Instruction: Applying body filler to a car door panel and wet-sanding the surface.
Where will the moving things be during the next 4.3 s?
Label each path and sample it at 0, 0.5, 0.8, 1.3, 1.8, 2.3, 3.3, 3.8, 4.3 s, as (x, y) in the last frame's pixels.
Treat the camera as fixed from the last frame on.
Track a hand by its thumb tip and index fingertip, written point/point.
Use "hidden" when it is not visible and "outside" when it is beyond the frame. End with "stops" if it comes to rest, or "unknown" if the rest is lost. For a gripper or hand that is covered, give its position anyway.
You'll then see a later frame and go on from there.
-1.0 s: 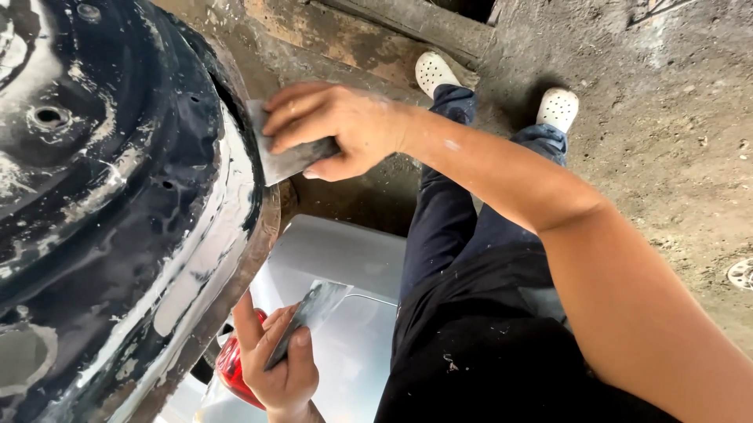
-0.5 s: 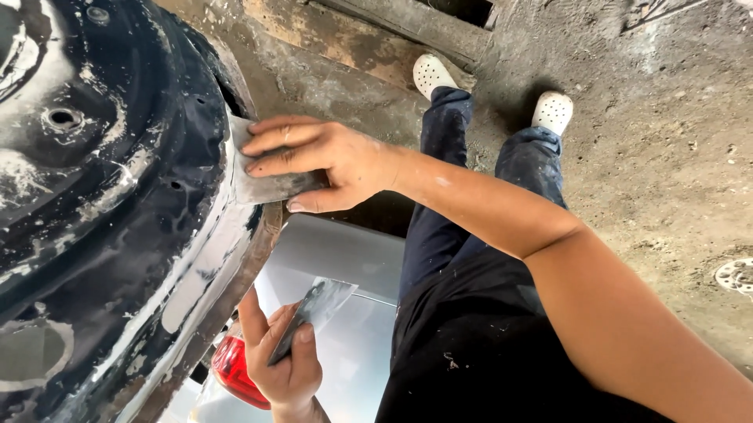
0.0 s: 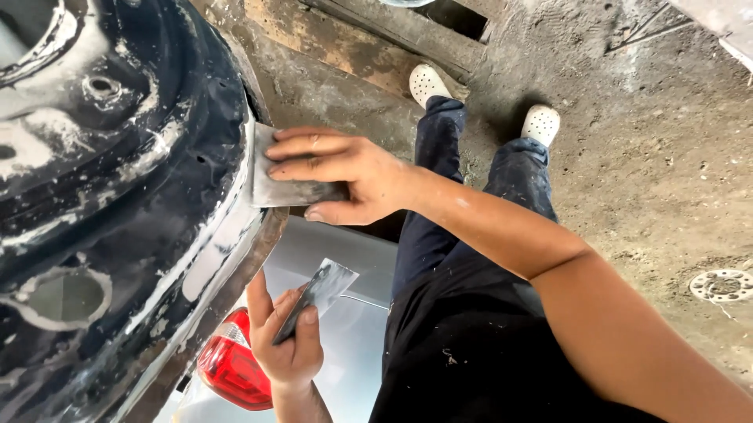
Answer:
rectangular metal filler spreader: (288, 172) (355, 343) (357, 343) outside outside outside outside outside outside
wide triangular metal putty scraper: (318, 295) (301, 298) (285, 360) outside outside outside outside outside outside
left hand: (307, 305)/(300, 287) (282, 313)/(281, 290) (253, 370)/(256, 337) outside outside outside outside outside outside
right hand: (316, 215)/(281, 178) (389, 379)/(351, 355) (401, 397)/(344, 373) outside outside outside unknown

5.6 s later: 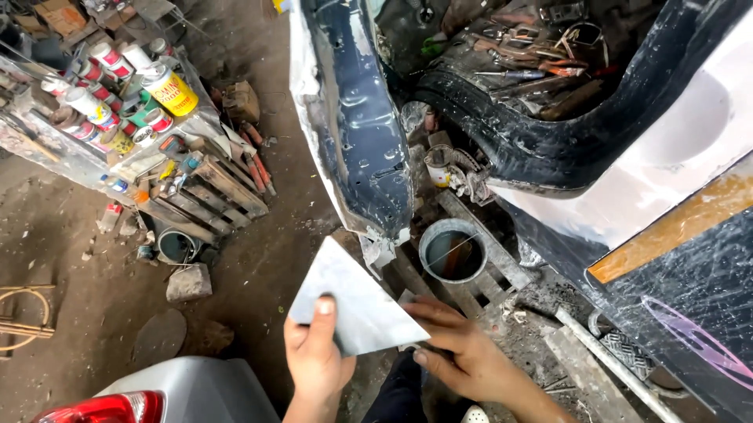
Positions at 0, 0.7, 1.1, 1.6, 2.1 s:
rectangular metal filler spreader: (414, 310) (409, 112) (363, 77) (388, 139) (385, 200)
wide triangular metal putty scraper: (351, 303) (341, 292) (339, 287) (324, 287) (298, 282)
left hand: (326, 302)/(332, 286) (315, 292)/(323, 270) (315, 286)/(326, 277) (300, 287)/(311, 274) (278, 288)/(283, 271)
right hand: (423, 349)/(406, 317) (423, 155)/(382, 111) (381, 125)/(306, 92) (393, 178)/(351, 162) (394, 239)/(353, 217)

